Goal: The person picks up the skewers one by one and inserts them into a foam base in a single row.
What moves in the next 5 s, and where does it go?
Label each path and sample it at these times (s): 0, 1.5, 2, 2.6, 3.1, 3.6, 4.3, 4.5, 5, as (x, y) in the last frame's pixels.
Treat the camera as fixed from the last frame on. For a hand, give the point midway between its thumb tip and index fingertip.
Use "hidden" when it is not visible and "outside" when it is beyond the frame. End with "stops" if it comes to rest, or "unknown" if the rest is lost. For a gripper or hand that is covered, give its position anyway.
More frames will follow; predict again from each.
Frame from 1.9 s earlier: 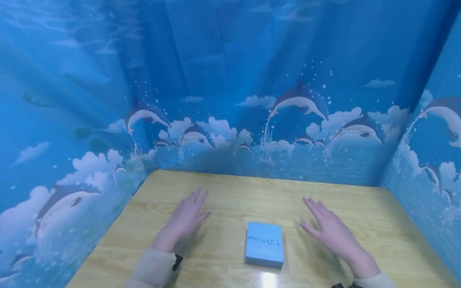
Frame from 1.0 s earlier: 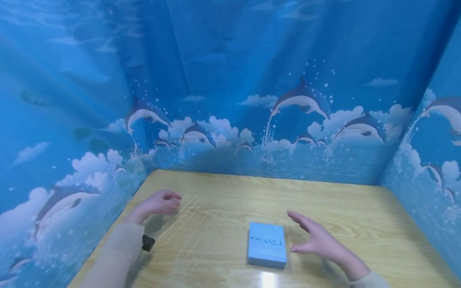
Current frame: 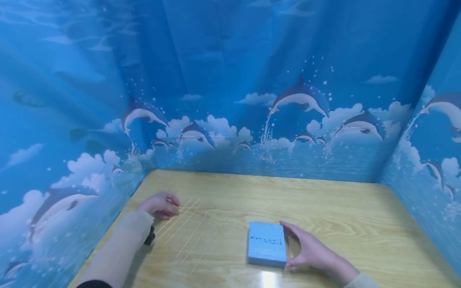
thin bamboo skewer: (176, 214) (176, 204) (202, 193) (235, 192) (263, 201) (276, 209) (283, 213) stops
left hand: (177, 210) (177, 200) (202, 192) (236, 194) (266, 204) (279, 208) (286, 211) stops

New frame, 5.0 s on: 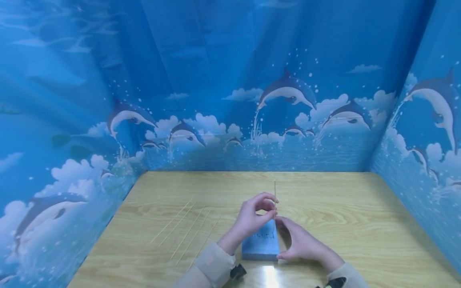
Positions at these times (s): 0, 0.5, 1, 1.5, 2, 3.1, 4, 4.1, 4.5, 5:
left hand: (277, 207) (278, 208) (279, 210) (278, 211) (256, 198) (192, 188) (177, 207) (178, 208) (178, 213) (177, 215)

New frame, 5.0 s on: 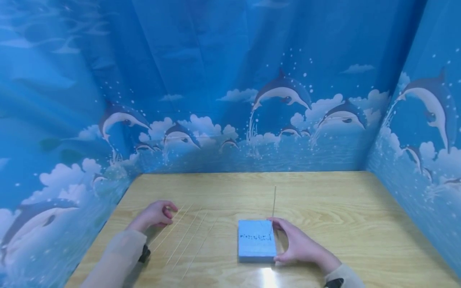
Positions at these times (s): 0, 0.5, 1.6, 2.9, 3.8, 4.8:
thin bamboo skewer: (169, 222) (169, 222) (175, 213) (215, 196) (240, 193) (262, 202)
left hand: (173, 218) (173, 218) (178, 201) (216, 191) (243, 189) (265, 196)

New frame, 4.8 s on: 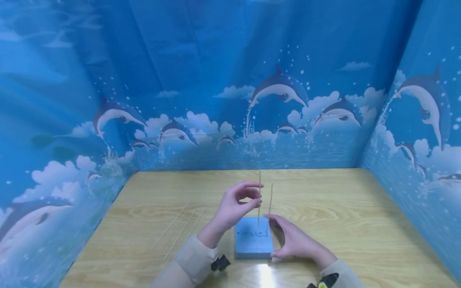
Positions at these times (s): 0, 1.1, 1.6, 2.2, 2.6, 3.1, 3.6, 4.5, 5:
thin bamboo skewer: (259, 199) (263, 206) stops
left hand: (262, 193) (266, 200) (267, 202) (267, 204) (266, 204) (266, 204) (266, 204) (249, 195) (223, 188)

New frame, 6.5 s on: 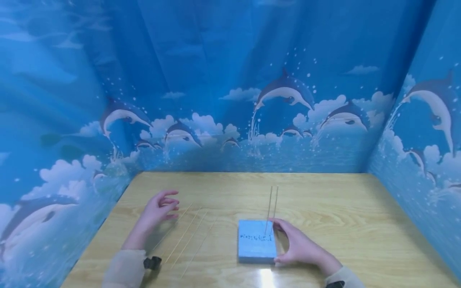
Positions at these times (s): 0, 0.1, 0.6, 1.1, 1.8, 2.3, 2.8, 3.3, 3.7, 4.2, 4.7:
thin bamboo skewer: (173, 227) (173, 227) (173, 227) (173, 227) (173, 227) (173, 227) (172, 226) (171, 226) (172, 218) (178, 202) (189, 194)
left hand: (176, 198) (175, 199) (174, 208) (177, 214) (179, 218) (179, 220) (177, 219) (174, 216) (177, 208) (179, 194) (187, 188)

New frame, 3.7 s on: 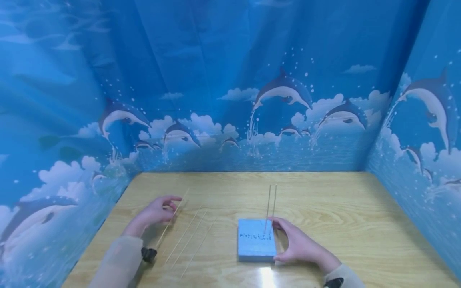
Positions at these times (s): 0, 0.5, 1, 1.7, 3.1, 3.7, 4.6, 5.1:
thin bamboo skewer: (172, 218) (178, 202) (188, 194) (202, 190) (246, 198) (259, 205) (262, 208) (262, 210)
left hand: (177, 208) (178, 194) (187, 188) (202, 184) (247, 193) (260, 201) (263, 204) (263, 205)

